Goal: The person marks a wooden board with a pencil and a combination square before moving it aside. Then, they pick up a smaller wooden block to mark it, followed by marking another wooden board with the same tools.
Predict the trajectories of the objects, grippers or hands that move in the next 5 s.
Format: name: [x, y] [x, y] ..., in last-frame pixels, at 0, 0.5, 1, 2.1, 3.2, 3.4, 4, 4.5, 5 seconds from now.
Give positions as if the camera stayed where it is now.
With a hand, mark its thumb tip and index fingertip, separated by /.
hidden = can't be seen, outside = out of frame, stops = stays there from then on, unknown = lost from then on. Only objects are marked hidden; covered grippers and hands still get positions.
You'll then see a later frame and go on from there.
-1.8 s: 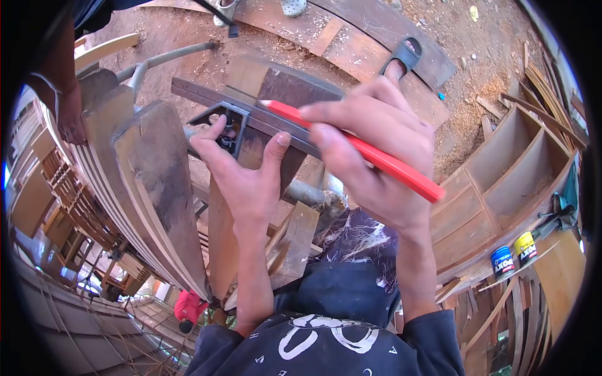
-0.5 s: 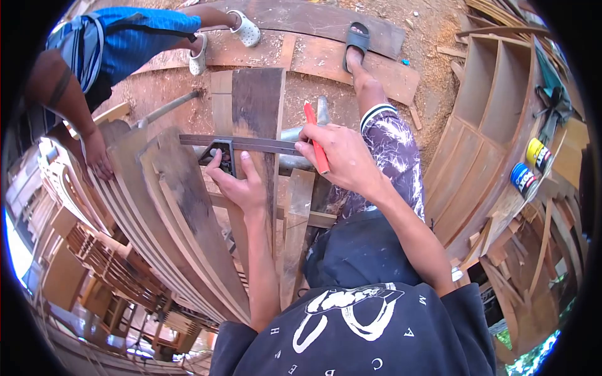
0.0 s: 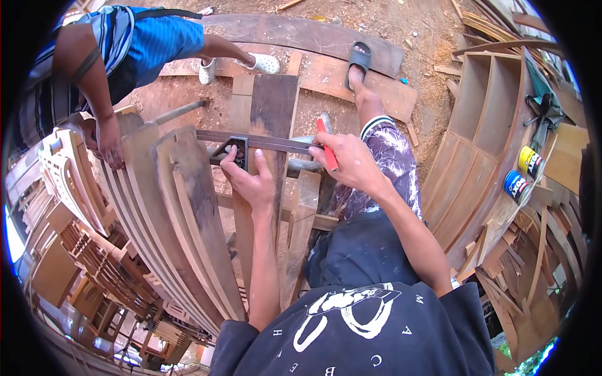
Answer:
metal combination square: [248, 143] [247, 144] [231, 156] [234, 186] [289, 111] [289, 111] [287, 112] [286, 111] [281, 112]
red carpenter pencil: [326, 144] [321, 142] [330, 154] [326, 303] [346, 113] [345, 112] [344, 111] [340, 107] [338, 102]
left hand: [258, 152]/[235, 149] [257, 151]/[234, 149] [224, 176]/[206, 170] [214, 151]/[228, 138] [295, 132]/[247, 107] [294, 131]/[249, 105] [295, 131]/[247, 106] [297, 129]/[245, 107] [296, 125]/[245, 107]
right hand: [313, 151]/[318, 147] [307, 150]/[314, 147] [312, 160]/[314, 166] [274, 320]/[300, 271] [327, 114]/[327, 114] stops

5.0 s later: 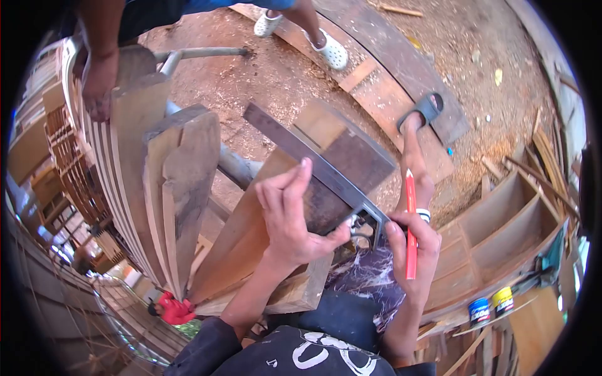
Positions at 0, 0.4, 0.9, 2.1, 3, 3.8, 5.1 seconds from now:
metal combination square: [344, 190] [340, 172] [349, 170] [340, 186] [355, 198] [352, 290] [319, 258]
red carpenter pencil: [411, 224] [397, 232] [396, 234] [392, 216] [400, 241] [362, 329] [368, 233]
left hand: [352, 220]/[305, 161] [343, 222]/[311, 164] [335, 216]/[315, 169] [350, 220]/[308, 162] [285, 277]/[263, 244] [272, 300]/[272, 283] [272, 272]/[273, 256]
right hand: [388, 225]/[390, 221] [371, 220]/[385, 221] [372, 217]/[387, 229] [364, 215]/[379, 219] [375, 235]/[387, 233] [359, 305]/[349, 294] [348, 251]/[378, 239]

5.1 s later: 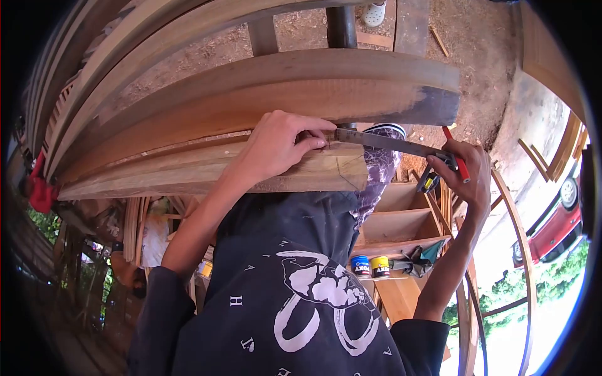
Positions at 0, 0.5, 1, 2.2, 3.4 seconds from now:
right hand: [432, 157]/[448, 160] [427, 157]/[443, 158] [424, 153]/[437, 145] [425, 155]/[441, 137] [427, 154]/[442, 136]

